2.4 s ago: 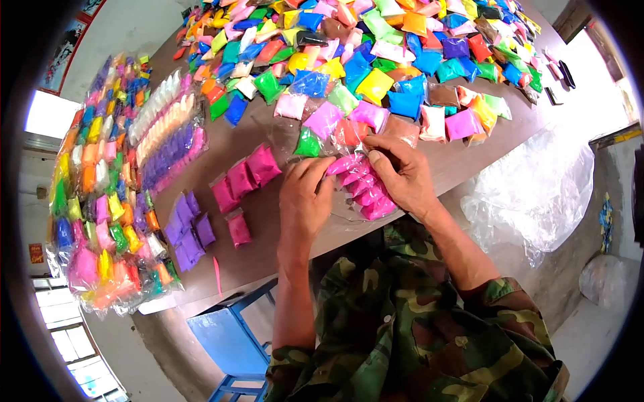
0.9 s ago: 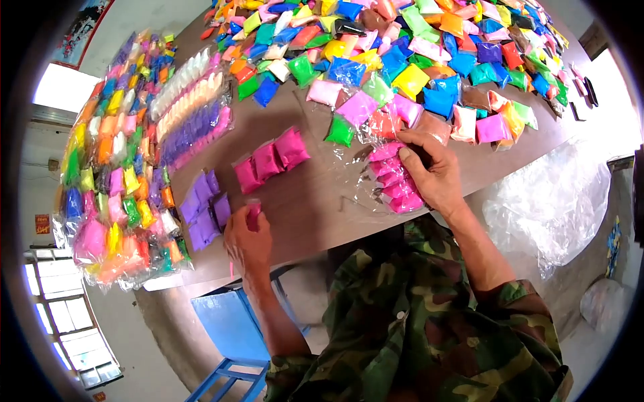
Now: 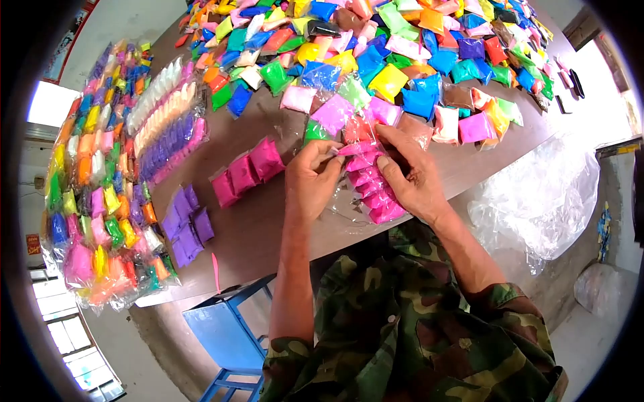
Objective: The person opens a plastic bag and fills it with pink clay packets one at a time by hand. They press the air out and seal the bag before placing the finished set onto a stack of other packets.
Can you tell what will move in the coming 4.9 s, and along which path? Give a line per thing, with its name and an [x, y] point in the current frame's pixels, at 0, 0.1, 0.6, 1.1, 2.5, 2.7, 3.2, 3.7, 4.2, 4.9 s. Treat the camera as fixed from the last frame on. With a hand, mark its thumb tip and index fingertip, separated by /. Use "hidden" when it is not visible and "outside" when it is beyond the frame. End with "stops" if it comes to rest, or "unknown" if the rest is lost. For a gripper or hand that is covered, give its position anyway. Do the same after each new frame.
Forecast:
clear plastic bag: [366, 179] [368, 179] [360, 209] [363, 208] [363, 207] [362, 206] [360, 209] [362, 203] [364, 203] [360, 198]
pink clay packet: [356, 149] [362, 148] [352, 186] [357, 184] hidden hidden hidden hidden hidden hidden
pink clay packet: [223, 188] [223, 188] [223, 188] [223, 188] [223, 188] [278, 233] [314, 168] [352, 167] [361, 168] [353, 171]
left hand: [340, 155]/[338, 142] [342, 160]/[341, 149] [331, 199]/[331, 185] [335, 193]/[340, 178] [275, 231]/[262, 215] [275, 238]/[262, 217] [305, 173]/[294, 166] [334, 173]/[335, 161] [346, 176]/[346, 164] [308, 172]/[309, 162]
right hand: [381, 159]/[381, 128] [382, 155]/[379, 125] [371, 185]/[366, 155] [374, 182]/[368, 156] [373, 181]/[370, 160] [372, 181]/[372, 160] [373, 178]/[370, 154] stops

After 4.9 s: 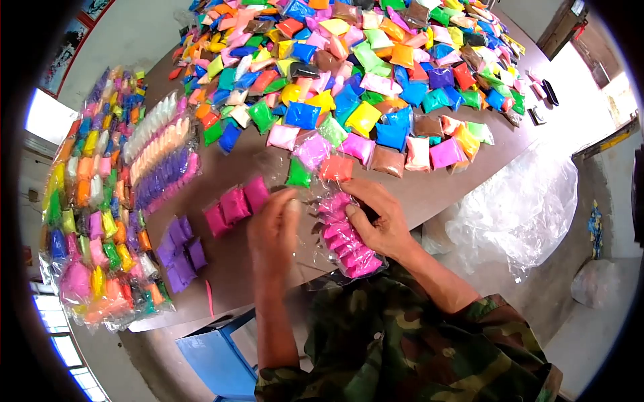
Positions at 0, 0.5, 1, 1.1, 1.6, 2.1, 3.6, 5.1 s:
clear plastic bag: [340, 225] [340, 227] [339, 227] [338, 229] [338, 225] [339, 224] [337, 231] [330, 242]
pink clay packet: [234, 204] [235, 201] [255, 217] [276, 208] [323, 190] [327, 188] [334, 199] hidden
pink clay packet: [257, 192] [257, 192] [257, 192] [257, 192] [257, 192] [257, 192] [274, 201] [309, 209]
left hand: [293, 204]/[294, 195] [241, 203]/[228, 187] [247, 203]/[243, 203] [267, 198]/[264, 197] [305, 204]/[301, 186] [307, 197]/[315, 183] [271, 213]/[260, 189] [292, 222]/[292, 208]
right hand: [349, 210]/[345, 188] [352, 209]/[348, 187] [348, 210]/[347, 188] [349, 210]/[347, 188] [350, 209]/[347, 184] [349, 211]/[345, 176] [352, 211]/[346, 182] [332, 222]/[324, 194]

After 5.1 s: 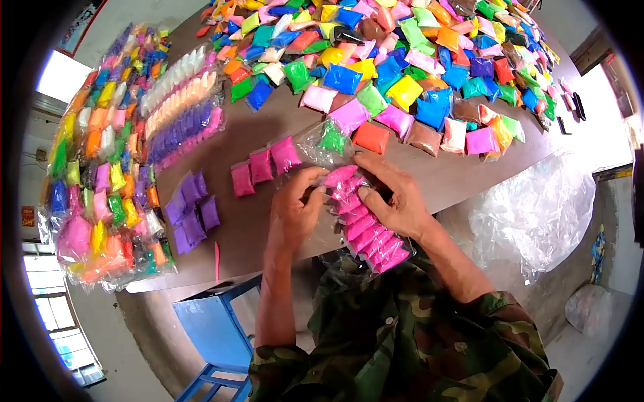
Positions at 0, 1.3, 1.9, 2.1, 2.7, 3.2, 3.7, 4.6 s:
pink clay packet: [285, 154] [285, 154] [295, 159] [296, 163] [274, 155] [329, 170] [346, 166] [347, 163]
pink clay packet: [261, 165] [261, 165] [261, 165] [261, 165] [261, 165] [261, 165] [261, 165] [267, 178]
left hand: [319, 187]/[321, 172] [278, 176]/[281, 163] [283, 159]/[273, 142] [285, 164]/[281, 156] [276, 165]/[266, 155] [315, 183]/[309, 176] [324, 178]/[327, 165] [268, 190]/[260, 178]

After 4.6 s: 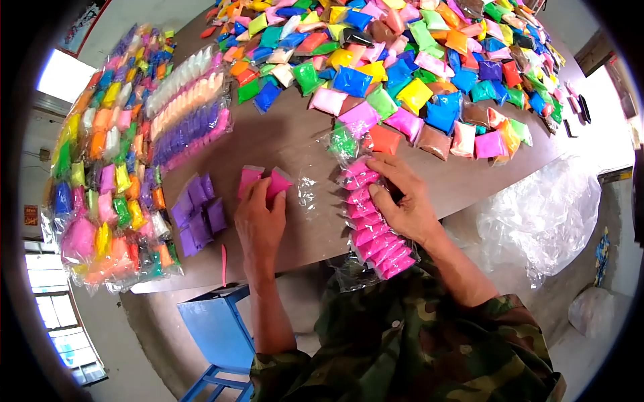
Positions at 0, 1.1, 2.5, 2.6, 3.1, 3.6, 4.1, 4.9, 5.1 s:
pink clay packet: [279, 183] [323, 170] [351, 155] stops
pink clay packet: [250, 181] [250, 181] [250, 181] [250, 181] [250, 181] [251, 180] [252, 191] [278, 207] [269, 185]
left hand: [277, 193]/[269, 181] [324, 170]/[312, 161] [341, 167]/[342, 152] [344, 167]/[345, 152] [348, 173]/[348, 157] [257, 183]/[243, 177] [238, 189]/[234, 169] [273, 202]/[265, 194] [259, 194]/[254, 185]
right hand: [373, 191]/[370, 165] [375, 190]/[370, 164] [370, 189]/[372, 150] [371, 189]/[373, 150] [371, 188]/[372, 153] stops

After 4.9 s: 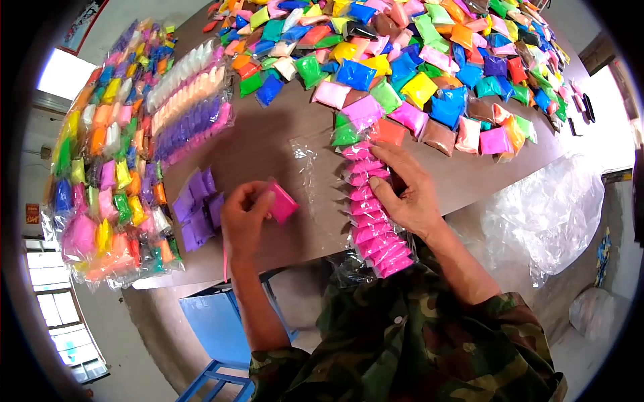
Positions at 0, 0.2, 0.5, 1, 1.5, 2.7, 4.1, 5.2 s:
pink clay packet: [280, 202] [271, 179] [315, 146] [322, 154] [324, 160] [352, 141] [363, 143] hidden
left hand: [275, 197]/[267, 188] [261, 188]/[256, 179] [302, 160]/[297, 150] [306, 170]/[304, 161] [301, 181]/[307, 168] [331, 149]/[334, 135] [340, 151]/[341, 139] [337, 258]/[313, 237]
right hand: [374, 183]/[374, 150] [374, 182]/[374, 149] [375, 182]/[375, 149] [375, 182]/[375, 149] [375, 183]/[376, 150] [375, 183]/[373, 152] [356, 124]/[349, 123] [382, 98]/[382, 94]

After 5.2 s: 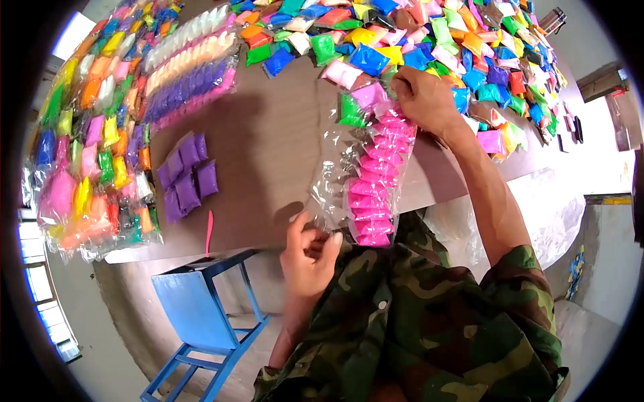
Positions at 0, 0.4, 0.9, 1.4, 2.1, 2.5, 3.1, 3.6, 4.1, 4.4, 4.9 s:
clear plastic bag: [367, 176] [341, 175] [340, 170] [336, 176] [337, 179] [344, 175] [340, 179] [348, 175] [348, 176] [343, 176] [341, 179]
left hand: [334, 235]/[309, 212] [256, 189]/[245, 174] [317, 208]/[284, 155] [312, 211]/[297, 163] [328, 208]/[320, 158] [333, 211]/[316, 150] [360, 201]/[356, 151] [380, 204]/[377, 141] [397, 198]/[389, 141] [376, 204]/[365, 144] [302, 218]/[282, 172]
right hand: [394, 85]/[394, 81] [421, 122]/[425, 128] [400, 161]/[412, 132] [347, 199]/[327, 146] [349, 195]/[335, 163] [373, 197]/[366, 136] [379, 201]/[370, 148] [392, 202]/[412, 133] [395, 197]/[411, 140] [393, 196]/[405, 143] [392, 197]/[401, 146]

